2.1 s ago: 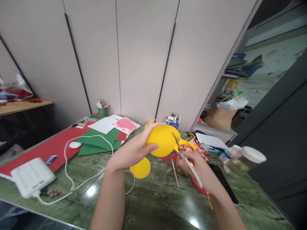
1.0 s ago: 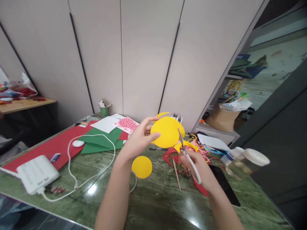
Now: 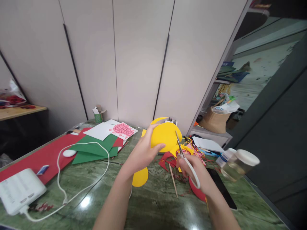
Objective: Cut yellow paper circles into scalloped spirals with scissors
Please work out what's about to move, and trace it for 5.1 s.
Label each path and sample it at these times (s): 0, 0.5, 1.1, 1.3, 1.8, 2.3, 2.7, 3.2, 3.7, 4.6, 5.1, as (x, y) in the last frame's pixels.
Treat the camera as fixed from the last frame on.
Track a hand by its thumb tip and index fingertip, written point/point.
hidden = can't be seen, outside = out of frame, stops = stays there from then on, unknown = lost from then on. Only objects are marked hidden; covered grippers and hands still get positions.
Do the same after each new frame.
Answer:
yellow paper circle with spiral cut: (166, 137) (165, 141) (162, 145) (162, 147) (173, 134) (173, 137) (169, 139) (168, 143) (164, 147) (173, 134) (172, 138)
white-handled scissors: (185, 158) (186, 161) (186, 163) (186, 165) (191, 157) (191, 159) (189, 160) (189, 163) (189, 166) (190, 158) (189, 161)
left hand: (164, 144)/(162, 128) (161, 148)/(162, 129) (159, 151)/(163, 132) (159, 154)/(164, 135) (170, 140)/(162, 125) (172, 143)/(166, 127) (168, 146)/(165, 128) (165, 151)/(166, 132) (163, 157)/(168, 137) (175, 145)/(171, 132) (172, 148)/(169, 137)
right hand: (177, 159)/(181, 171) (177, 162)/(184, 173) (177, 165)/(189, 174) (178, 167)/(190, 176) (182, 158)/(188, 170) (182, 159)/(187, 170) (181, 162)/(190, 173) (180, 165)/(191, 175) (180, 169)/(193, 177) (181, 157)/(188, 171) (180, 160)/(185, 172)

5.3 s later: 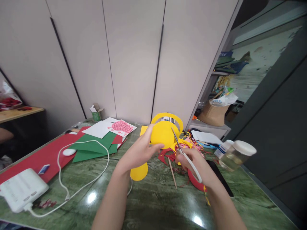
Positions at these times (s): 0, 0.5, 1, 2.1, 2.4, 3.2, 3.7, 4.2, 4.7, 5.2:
yellow paper circle with spiral cut: (165, 134) (162, 137) (159, 141) (166, 132) (164, 134) (156, 138) (160, 135) (158, 142) (166, 128) (165, 130)
left hand: (164, 144)/(163, 131) (159, 149)/(161, 136) (155, 153)/(158, 136) (165, 140)/(164, 134) (162, 142)/(164, 134) (154, 146)/(157, 135) (159, 143)/(162, 134) (154, 151)/(158, 143) (160, 133)/(160, 127) (167, 137)/(162, 125)
right hand: (175, 154)/(181, 166) (172, 157)/(181, 166) (170, 160)/(184, 167) (175, 150)/(179, 162) (173, 152)/(179, 164) (171, 160)/(183, 168) (173, 154)/(177, 164) (172, 160)/(180, 169) (175, 151)/(181, 162) (172, 155)/(177, 163)

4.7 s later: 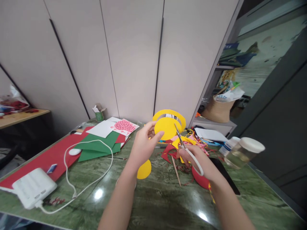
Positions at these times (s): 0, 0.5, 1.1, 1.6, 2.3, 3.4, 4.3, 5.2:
yellow paper circle with spiral cut: (168, 127) (167, 129) (166, 131) (164, 134) (170, 124) (167, 131) (174, 128) (165, 133)
white-handled scissors: (186, 149) (186, 154) (186, 155) (184, 156) (185, 149) (182, 152) (185, 149) (183, 154)
left hand: (162, 131)/(162, 126) (170, 136)/(164, 124) (169, 139)/(166, 123) (164, 143)/(166, 127) (172, 133)/(165, 121) (164, 142)/(167, 127) (176, 139)/(173, 126) (162, 146)/(166, 127)
right hand: (178, 150)/(184, 160) (176, 154)/(180, 162) (175, 156)/(184, 165) (175, 158)/(186, 166) (176, 150)/(187, 160) (175, 154)/(184, 164) (177, 149)/(182, 159) (175, 156)/(185, 165)

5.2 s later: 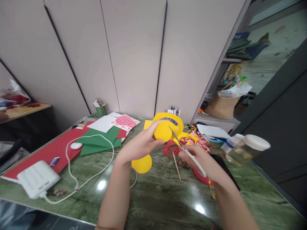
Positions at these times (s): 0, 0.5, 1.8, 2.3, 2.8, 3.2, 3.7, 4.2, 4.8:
yellow paper circle with spiral cut: (166, 129) (173, 119) (163, 128) (169, 119) (170, 123) (167, 125) (163, 132) (172, 119) (181, 123)
white-handled scissors: (185, 150) (184, 144) (184, 151) (183, 146) (185, 149) (183, 150) (184, 153) (187, 144) (195, 147)
left hand: (164, 142)/(168, 122) (177, 129)/(174, 123) (163, 139)/(168, 122) (171, 129)/(171, 119) (170, 134)/(174, 121) (166, 136)/(171, 121) (163, 141)/(170, 127) (173, 128)/(165, 114) (178, 134)/(174, 117)
right hand: (176, 153)/(187, 162) (174, 145)/(181, 155) (175, 155)/(186, 164) (174, 148)/(183, 158) (176, 149)/(183, 159) (174, 152)/(184, 161) (176, 158)/(191, 163) (177, 146)/(187, 157) (187, 148)/(193, 158)

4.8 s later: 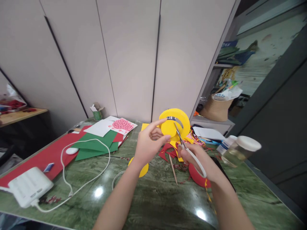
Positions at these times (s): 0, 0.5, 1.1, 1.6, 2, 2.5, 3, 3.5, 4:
yellow paper circle with spiral cut: (173, 126) (172, 127) (163, 132) (167, 125) (169, 125) (168, 128) (161, 140) (164, 121) (169, 125)
white-handled scissors: (186, 149) (186, 151) (185, 154) (181, 148) (183, 148) (184, 151) (184, 158) (180, 148) (183, 150)
left hand: (170, 137)/(166, 120) (168, 139)/(165, 121) (161, 143)/(164, 126) (164, 132)/(161, 117) (168, 133)/(165, 121) (164, 137)/(164, 124) (156, 147)/(162, 134) (164, 129)/(159, 119) (167, 134)/(166, 123)
right hand: (178, 150)/(185, 160) (179, 153)/(188, 162) (177, 159)/(191, 166) (172, 152)/(183, 160) (175, 150)/(183, 160) (176, 154)/(186, 163) (178, 165)/(191, 169) (170, 150)/(181, 158) (176, 152)/(182, 163)

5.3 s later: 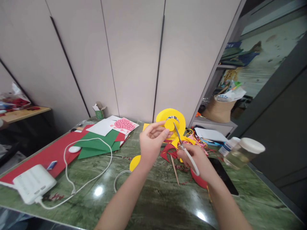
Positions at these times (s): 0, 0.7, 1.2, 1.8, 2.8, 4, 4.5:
yellow paper circle with spiral cut: (171, 124) (176, 128) (169, 141) (172, 124) (169, 151) (175, 137) (174, 140)
white-handled scissors: (184, 149) (189, 153) (188, 159) (189, 149) (207, 141) (205, 142) (199, 144)
left hand: (169, 130)/(165, 123) (169, 136)/(170, 127) (163, 145)/(169, 139) (154, 121)/(154, 116) (168, 135)/(172, 135) (172, 138)/(172, 125) (171, 139)/(173, 125)
right hand: (174, 151)/(185, 160) (183, 156)/(190, 166) (184, 169)/(197, 172) (180, 153)/(193, 159) (195, 141)/(194, 151) (191, 140)/(192, 143) (184, 141)/(184, 144)

